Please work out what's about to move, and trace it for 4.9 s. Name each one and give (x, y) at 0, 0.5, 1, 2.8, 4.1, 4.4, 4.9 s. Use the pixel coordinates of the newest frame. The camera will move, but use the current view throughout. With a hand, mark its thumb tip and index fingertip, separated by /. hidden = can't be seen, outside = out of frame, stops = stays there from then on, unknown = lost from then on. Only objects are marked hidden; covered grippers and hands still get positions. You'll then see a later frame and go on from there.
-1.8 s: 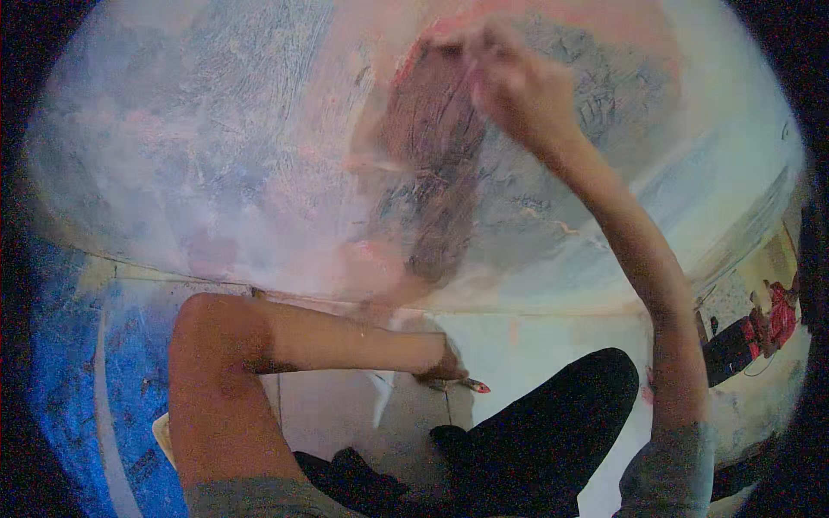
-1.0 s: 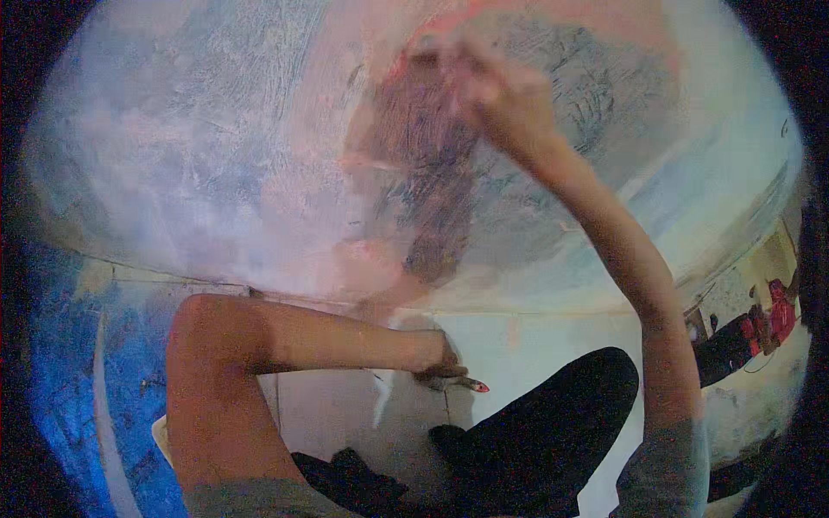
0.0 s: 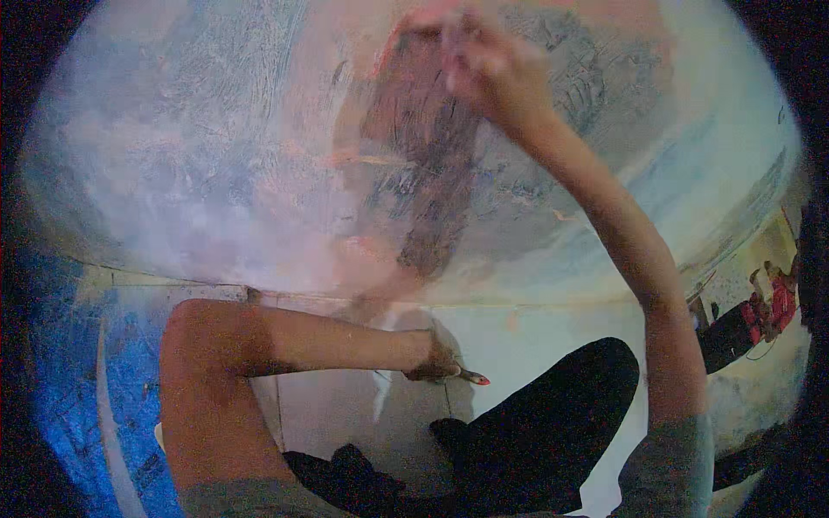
small flat paintbrush: (438, 25) (425, 118) hidden hidden hidden (474, 100) (441, 94)
left hand: (430, 375)/(442, 370) (445, 384)/(445, 377) (410, 376)/(440, 368) (358, 323)/(369, 314) (366, 326)/(402, 322) (360, 330)/(391, 320) (351, 328)/(390, 315)
right hand: (462, 56)/(449, 27) (450, 136)/(447, 121) (536, 123)/(542, 105) unknown

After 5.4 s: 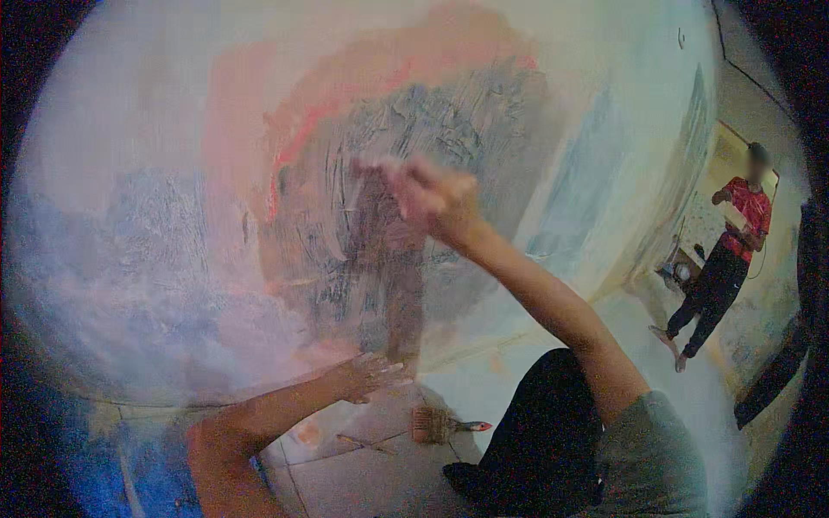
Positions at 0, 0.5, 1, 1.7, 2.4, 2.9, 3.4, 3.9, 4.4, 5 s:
small flat paintbrush: (378, 164) (402, 120) (392, 153) (332, 230) (361, 150) (368, 148) (390, 151) (392, 151) (410, 158) (387, 199)
left hand: (367, 401)/(406, 380) (363, 413)/(402, 392) (363, 405)/(400, 387) (361, 409)/(392, 384) (357, 408)/(390, 389) (355, 401)/(389, 381) (351, 408)/(371, 394) stops
right hand: (401, 167)/(399, 161) (414, 156)/(406, 145) (404, 193)/(397, 167) (362, 240)/(349, 228) (379, 176)/(372, 161) (380, 177)/(375, 165) (398, 174)/(395, 163) (403, 178)/(397, 164) (419, 180)/(419, 174) (404, 211)/(395, 200)

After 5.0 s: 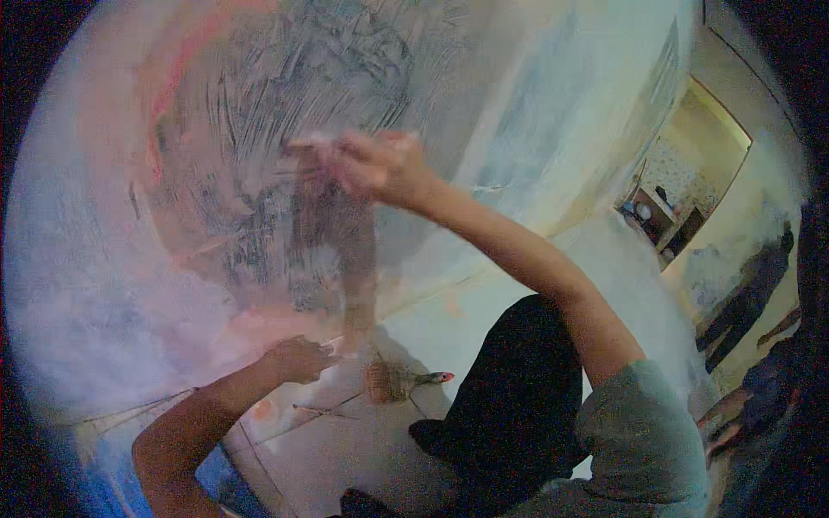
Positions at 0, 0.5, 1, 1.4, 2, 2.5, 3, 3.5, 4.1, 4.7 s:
small flat paintbrush: (312, 142) (292, 185) (291, 201) (293, 201) (293, 202) (292, 201) (295, 202) (333, 107) (310, 167) (352, 97)
left hand: (316, 377)/(331, 360) (316, 373)/(338, 354) stops
right hand: (334, 155)/(322, 143) (324, 196)/(312, 189) (321, 211)/(299, 199) (320, 211)/(301, 202) (322, 219)/(301, 204) (321, 218)/(300, 202) (328, 215)/(309, 208) (349, 148)/(342, 133) (346, 164)/(337, 157) (366, 139)/(357, 130)

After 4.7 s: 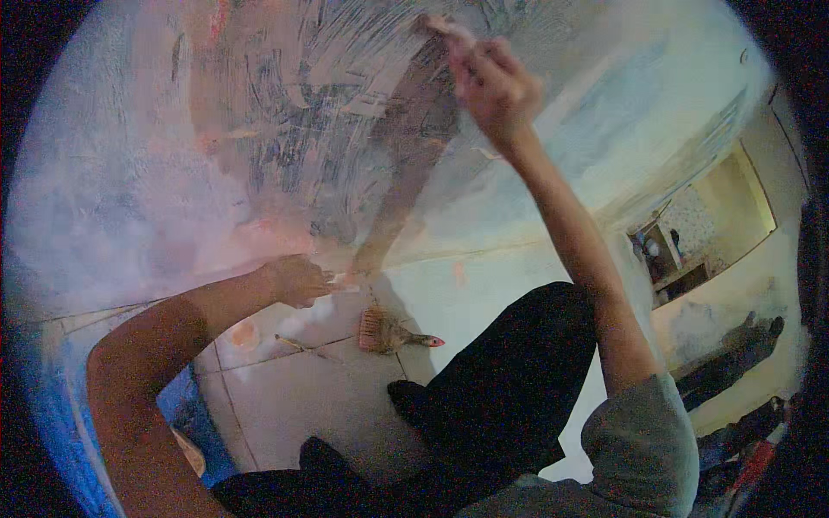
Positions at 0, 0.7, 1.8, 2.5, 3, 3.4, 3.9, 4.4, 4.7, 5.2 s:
small flat paintbrush: (446, 30) (406, 70) (435, 78) (432, 83) (436, 70) (432, 68) (461, 45) (442, 54) (425, 60) (423, 61)
right hand: (445, 75)/(442, 63) (426, 94)/(417, 80) (450, 74)/(460, 79) (451, 80)/(459, 82) (449, 74)/(461, 75) (442, 74)/(456, 75) (451, 65)/(463, 67) (437, 77)/(450, 83) (425, 83)/(440, 86) (418, 91)/(427, 87)

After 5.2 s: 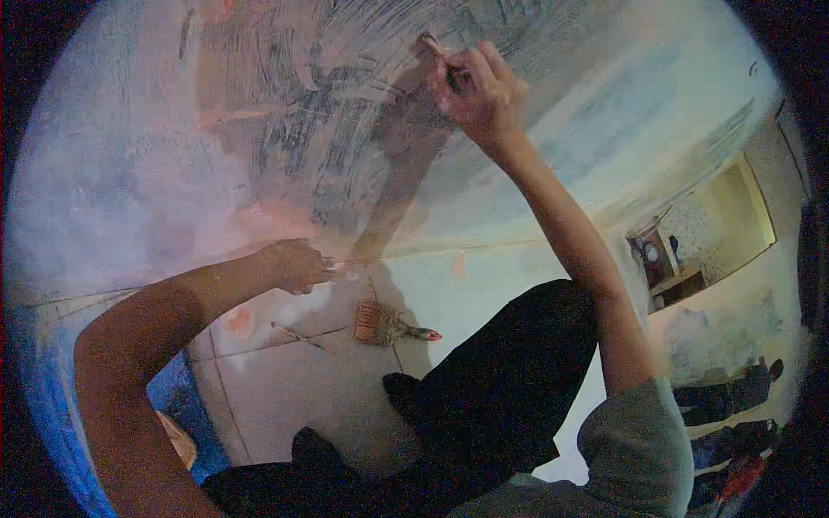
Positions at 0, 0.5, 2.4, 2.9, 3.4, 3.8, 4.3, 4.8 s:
small flat paintbrush: (437, 52) (401, 78) (340, 126) (353, 105) (384, 72) (366, 116) (371, 94) (390, 53)
right hand: (430, 81)/(440, 78) (407, 97)/(417, 93) (374, 114)/(373, 112) (377, 126)/(372, 121) (396, 98)/(402, 87) (385, 124)/(389, 123) (393, 110)/(399, 108) (408, 79)/(415, 75)

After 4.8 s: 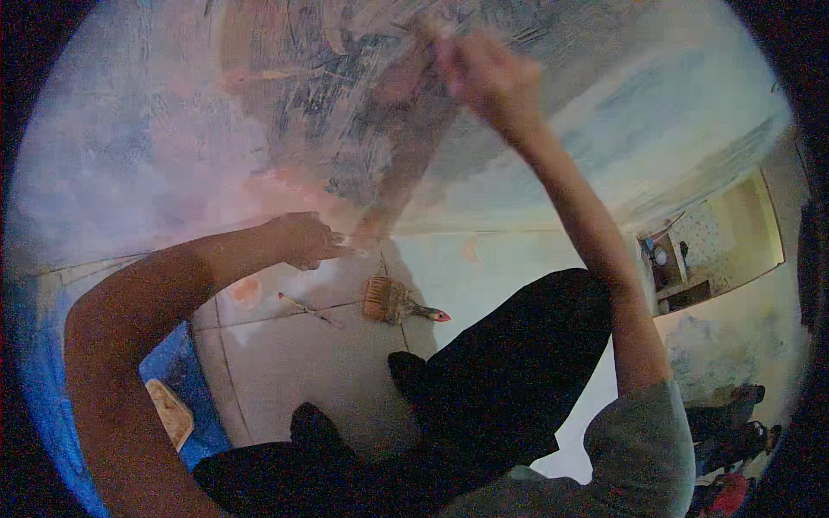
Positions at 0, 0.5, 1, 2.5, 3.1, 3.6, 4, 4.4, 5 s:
small flat paintbrush: (434, 30) (451, 18) (353, 220) (141, 270) (189, 258) (207, 256) (213, 258) (228, 283) (369, 374)
wide paintbrush with red-tipped handle: (399, 304) (399, 304) (399, 304) (403, 326) (316, 283) (370, 287) (343, 275) (376, 285) (391, 211)
left hand: (312, 265)/(351, 254) (312, 266)/(343, 252) (332, 280)/(336, 259) (134, 287)/(128, 271) (179, 267)/(176, 253) (195, 266)/(193, 253) (200, 269)/(199, 257) (214, 296)/(221, 283) (343, 372)/(354, 361)
right hand: (451, 58)/(459, 55) (453, 58)/(460, 53) (372, 242)/(355, 232) (443, 346)/(442, 328) (346, 290)/(330, 271) (384, 296)/(374, 281) (363, 287)/(355, 273) (393, 300)/(392, 284) (424, 212)/(429, 190)

